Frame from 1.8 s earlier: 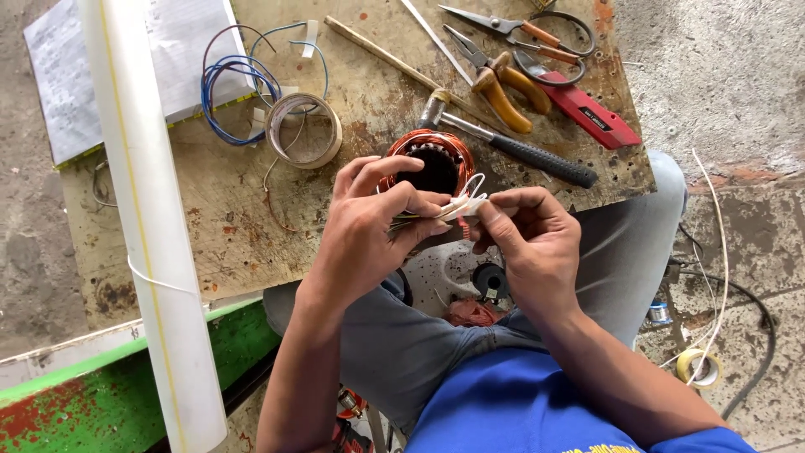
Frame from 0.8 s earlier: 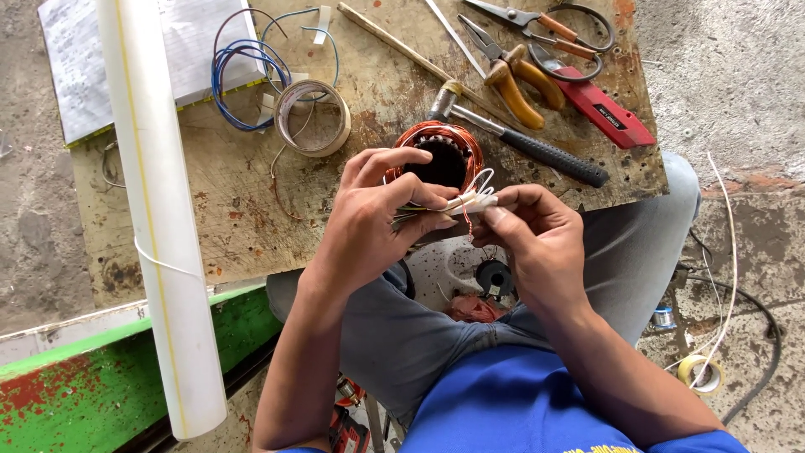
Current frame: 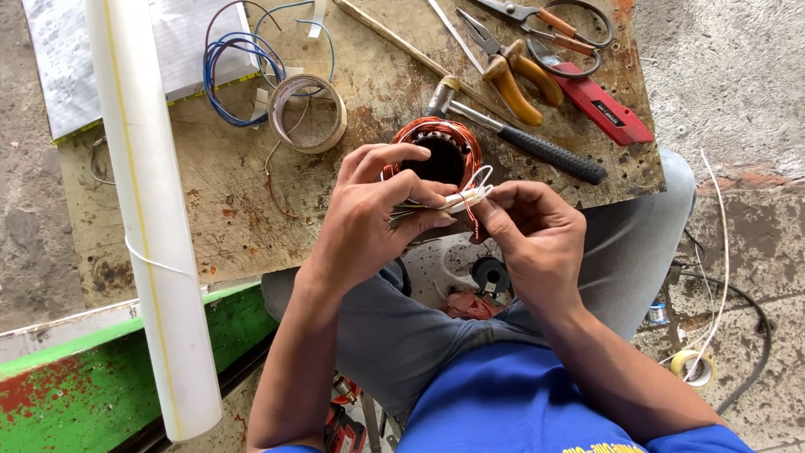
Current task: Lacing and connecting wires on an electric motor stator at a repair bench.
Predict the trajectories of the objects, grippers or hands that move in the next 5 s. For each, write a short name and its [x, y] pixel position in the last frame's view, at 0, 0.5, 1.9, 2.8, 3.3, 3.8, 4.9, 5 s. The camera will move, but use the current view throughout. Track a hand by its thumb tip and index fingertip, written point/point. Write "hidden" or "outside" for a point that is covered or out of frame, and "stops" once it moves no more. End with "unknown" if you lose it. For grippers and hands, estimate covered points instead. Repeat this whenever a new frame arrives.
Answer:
copper-wound motor stator with lead wires: [436, 160] [436, 160] [426, 163] stops
left hand: [452, 215]/[441, 202] [454, 215]/[442, 206] [447, 211]/[439, 204] [450, 211]/[443, 208] [452, 209]/[442, 209] [450, 212]/[441, 209] [436, 223]/[431, 207] [436, 228]/[425, 208]
right hand: [478, 203]/[490, 196] [472, 207]/[479, 198] [458, 211]/[442, 189] [461, 217]/[445, 195] [461, 218]/[442, 196] [453, 211]/[447, 196] [456, 215]/[447, 201] [455, 216]/[448, 203]

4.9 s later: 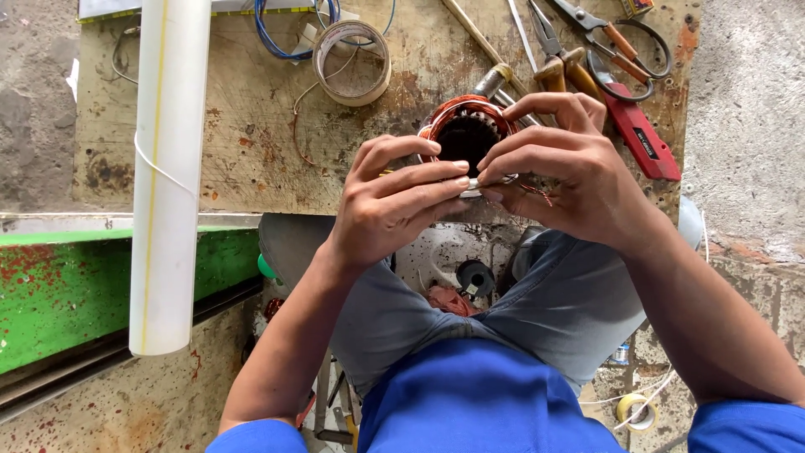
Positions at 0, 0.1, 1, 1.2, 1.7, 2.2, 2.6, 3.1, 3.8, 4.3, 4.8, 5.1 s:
left hand: [465, 199]/[466, 181] [464, 204]/[460, 181] [441, 190]/[438, 172] [443, 190]/[437, 175] [451, 192]/[437, 163] [454, 194]/[441, 161] [468, 202]/[455, 198] [463, 195]/[455, 196] [459, 197]/[458, 200] [466, 201]/[454, 194] [459, 196]/[458, 197] [454, 194]/[458, 196]

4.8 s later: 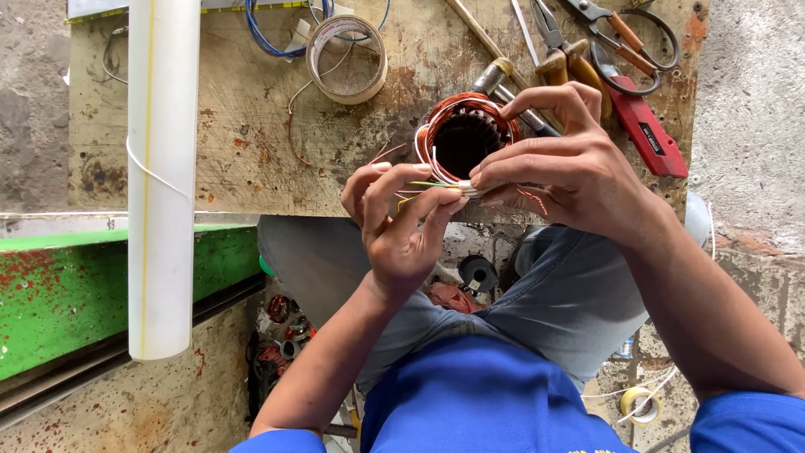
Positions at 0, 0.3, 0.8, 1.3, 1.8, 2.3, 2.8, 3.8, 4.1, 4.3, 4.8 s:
copper-wound motor stator with lead wires: [468, 138] [469, 138] [466, 138] [467, 139] [469, 138] [468, 137] [469, 135] [468, 134] [467, 119] [469, 123] [473, 141]
left hand: [456, 198]/[456, 199] [451, 195]/[456, 197] [472, 208]/[457, 187] [470, 197]/[468, 192] [477, 194]/[472, 190] [477, 193]/[471, 188] [481, 193]/[470, 190] [482, 191]/[477, 181] [483, 183]/[473, 175] [483, 183]/[473, 181] [484, 207]/[475, 200]
right hand: [494, 205]/[476, 181] [496, 204]/[474, 181] [493, 205]/[475, 179] [496, 197]/[488, 165] [502, 193]/[499, 178] [491, 198]/[495, 178] [488, 197]/[495, 179] [489, 194]/[491, 180] [492, 179]/[488, 171] [495, 188]/[487, 166] [495, 214]/[491, 190]

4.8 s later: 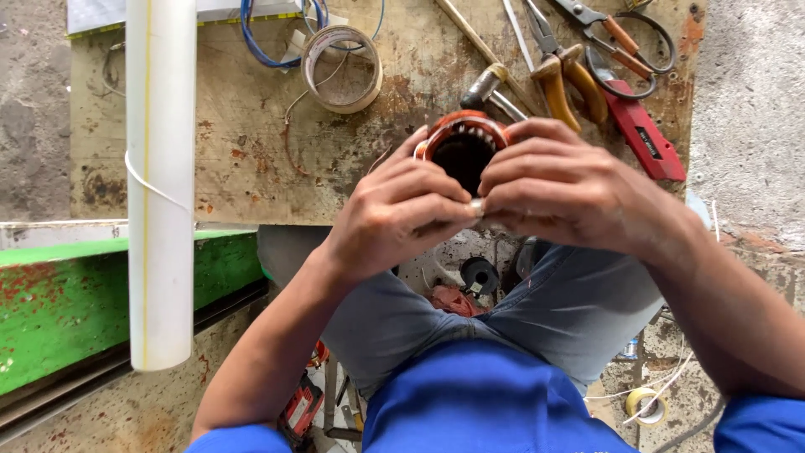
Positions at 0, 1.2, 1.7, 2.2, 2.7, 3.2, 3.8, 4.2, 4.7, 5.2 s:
copper-wound motor stator with lead wires: [465, 155] [462, 169] [463, 168] [465, 163] [462, 164] [462, 168] [461, 170] [459, 170] [461, 167] [455, 172]
left hand: [478, 220]/[469, 212] [473, 224]/[455, 228] [470, 222]/[449, 231] [472, 220]/[462, 225] [474, 223]/[458, 224] [481, 219]/[462, 226] [485, 221]/[462, 225] [474, 218]/[463, 214] [479, 218]/[459, 224] [480, 222]/[459, 229]
right hand: [489, 226]/[485, 204] [507, 269]/[492, 261] [490, 252]/[464, 234] [503, 245]/[477, 227] [495, 223]/[475, 209] [494, 239]/[510, 219] [489, 275]/[486, 266] [471, 233]/[443, 228] [501, 215]/[482, 202] [542, 242]/[477, 207]

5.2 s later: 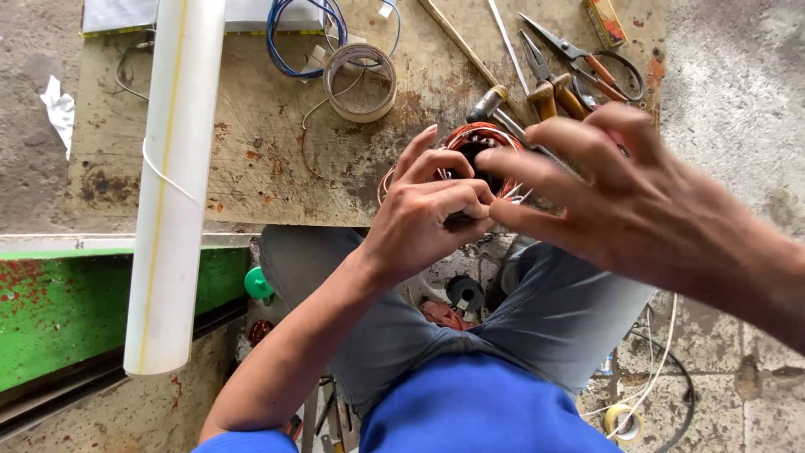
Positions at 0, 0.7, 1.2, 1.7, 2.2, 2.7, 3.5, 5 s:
copper-wound motor stator with lead wires: [479, 165] [480, 162] [480, 162] [481, 162] [481, 163] [494, 159] [512, 150] [493, 163]
left hand: [500, 210]/[482, 217] [498, 210]/[485, 213] [497, 209]/[480, 210] [498, 210]/[483, 209] [498, 211]/[487, 207] [501, 221]/[495, 196] [515, 201]/[509, 190] [461, 210]/[454, 144]
right hand: [554, 230]/[503, 193] [510, 240]/[494, 173] [518, 182]/[520, 197] [537, 192]/[570, 215] [530, 228]/[548, 251] [514, 224]/[516, 194] [536, 203]/[525, 172] [504, 230]/[506, 170]

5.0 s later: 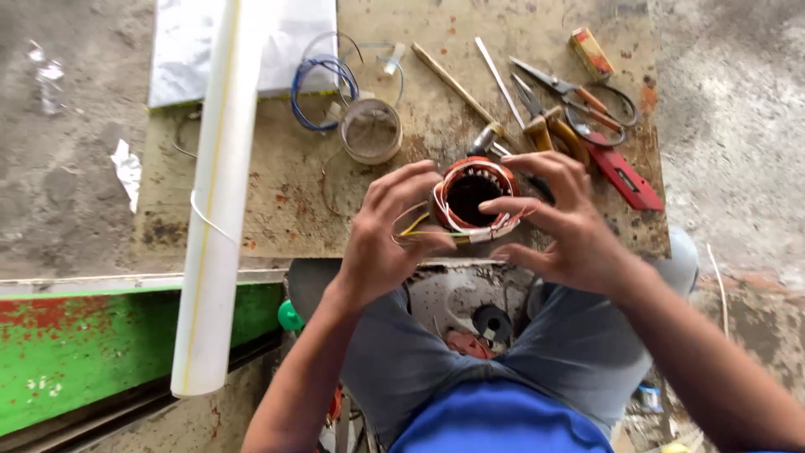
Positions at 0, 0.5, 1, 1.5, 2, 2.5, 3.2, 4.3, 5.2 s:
copper-wound motor stator with lead wires: [475, 198] [482, 197] [479, 195] [476, 193] [481, 191] [481, 189] [476, 194] [486, 194] [491, 191]
left hand: [451, 240]/[440, 184] [440, 202]/[440, 176] [447, 216]/[446, 194] [473, 238]/[471, 215] [485, 234]/[486, 222] [477, 233]/[473, 225] [481, 237]/[478, 224] [507, 238]/[504, 225] [509, 233]/[499, 226]
right hand: [495, 256]/[489, 203] [477, 237]/[473, 200] [483, 239]/[485, 219] [482, 235]/[481, 217] [500, 231]/[516, 215] [501, 225]/[509, 215] [503, 245]/[489, 227] [523, 214]/[506, 217] [525, 232]/[509, 219]

